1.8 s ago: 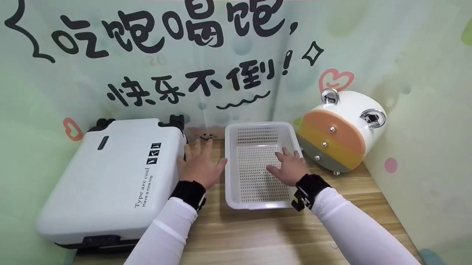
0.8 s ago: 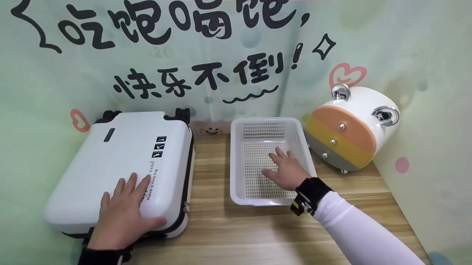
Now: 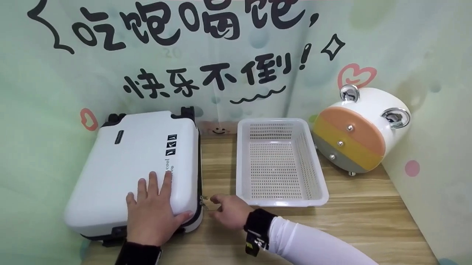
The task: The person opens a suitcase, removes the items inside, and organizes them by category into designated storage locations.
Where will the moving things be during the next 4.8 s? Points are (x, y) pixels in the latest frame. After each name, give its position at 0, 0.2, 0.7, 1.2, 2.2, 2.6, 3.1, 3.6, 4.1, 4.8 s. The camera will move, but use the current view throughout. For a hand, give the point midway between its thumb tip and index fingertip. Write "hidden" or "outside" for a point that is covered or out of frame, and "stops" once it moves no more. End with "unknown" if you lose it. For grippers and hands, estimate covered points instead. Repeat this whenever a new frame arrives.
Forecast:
white hard-shell suitcase: (136, 176) (141, 177) (143, 177) (145, 177) (151, 177) (151, 178) (154, 179) (157, 180) (162, 179) (164, 179)
left hand: (180, 187) (188, 184) (168, 192) (170, 192) (177, 190) (152, 189) (137, 195) (145, 199) (158, 202) (162, 202)
right hand: (209, 202) (210, 194) (212, 195) (221, 197) (224, 211) (224, 209) (219, 206) (231, 203) (239, 196) (232, 194)

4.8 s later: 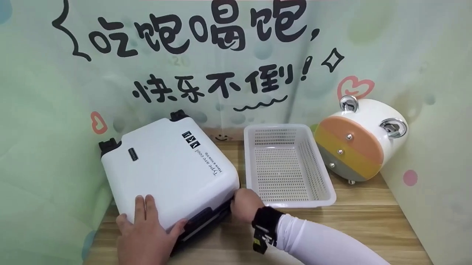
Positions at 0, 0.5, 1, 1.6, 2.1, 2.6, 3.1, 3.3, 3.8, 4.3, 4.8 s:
left hand: (167, 203) (173, 204) (177, 199) (191, 206) (187, 202) (196, 195) (184, 194) (187, 193) (194, 186) (172, 184) (172, 183)
right hand: (234, 198) (243, 185) (231, 196) (239, 179) (240, 185) (238, 187) (237, 186) (237, 186) (238, 188) (239, 188) (241, 193)

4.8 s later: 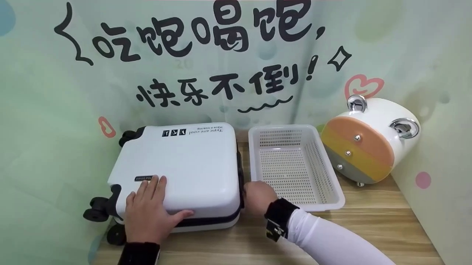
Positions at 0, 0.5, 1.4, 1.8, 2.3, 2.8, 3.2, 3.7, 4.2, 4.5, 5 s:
left hand: (177, 188) (181, 186) (167, 185) (168, 184) (174, 183) (168, 186) (171, 186) (176, 188) (179, 190) (182, 192) (185, 194)
right hand: (246, 197) (249, 197) (250, 195) (249, 196) (241, 195) (241, 193) (244, 193) (237, 194) (233, 195) (232, 187) (233, 183)

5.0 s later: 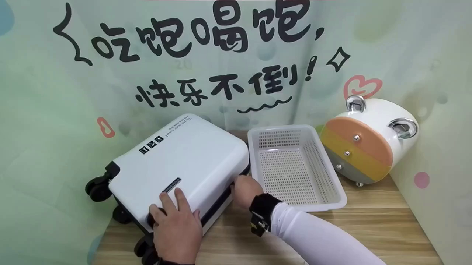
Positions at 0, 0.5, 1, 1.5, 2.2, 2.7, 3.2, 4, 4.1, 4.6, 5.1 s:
left hand: (185, 194) (189, 200) (183, 206) (186, 206) (198, 199) (195, 199) (191, 197) (190, 197) (185, 198) (185, 196) (191, 191)

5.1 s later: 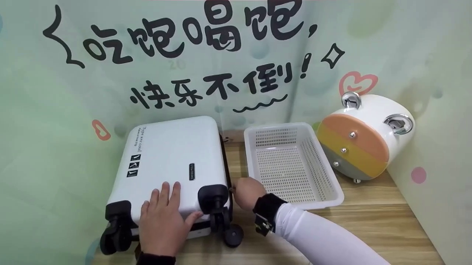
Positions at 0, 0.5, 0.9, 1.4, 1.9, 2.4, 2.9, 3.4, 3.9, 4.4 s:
left hand: (187, 192) (173, 194) (178, 191) (174, 191) (175, 189) (172, 190) (160, 193) (161, 193) stops
right hand: (234, 188) (235, 188) (237, 187) (239, 185) (244, 189) (248, 192) (246, 192) (241, 198) (235, 197) (231, 198)

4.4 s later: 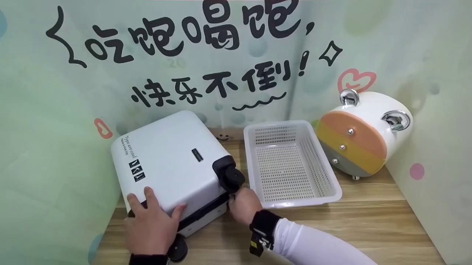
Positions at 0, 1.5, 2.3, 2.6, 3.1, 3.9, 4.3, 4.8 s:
white hard-shell suitcase: (172, 173) (166, 173) (163, 174) stops
left hand: (164, 191) (172, 191) (176, 190) (179, 194) (178, 205) (188, 199) (182, 199) (186, 197)
right hand: (230, 194) (234, 175) (226, 177) (229, 177) (231, 180) (228, 184) (229, 181) (231, 181)

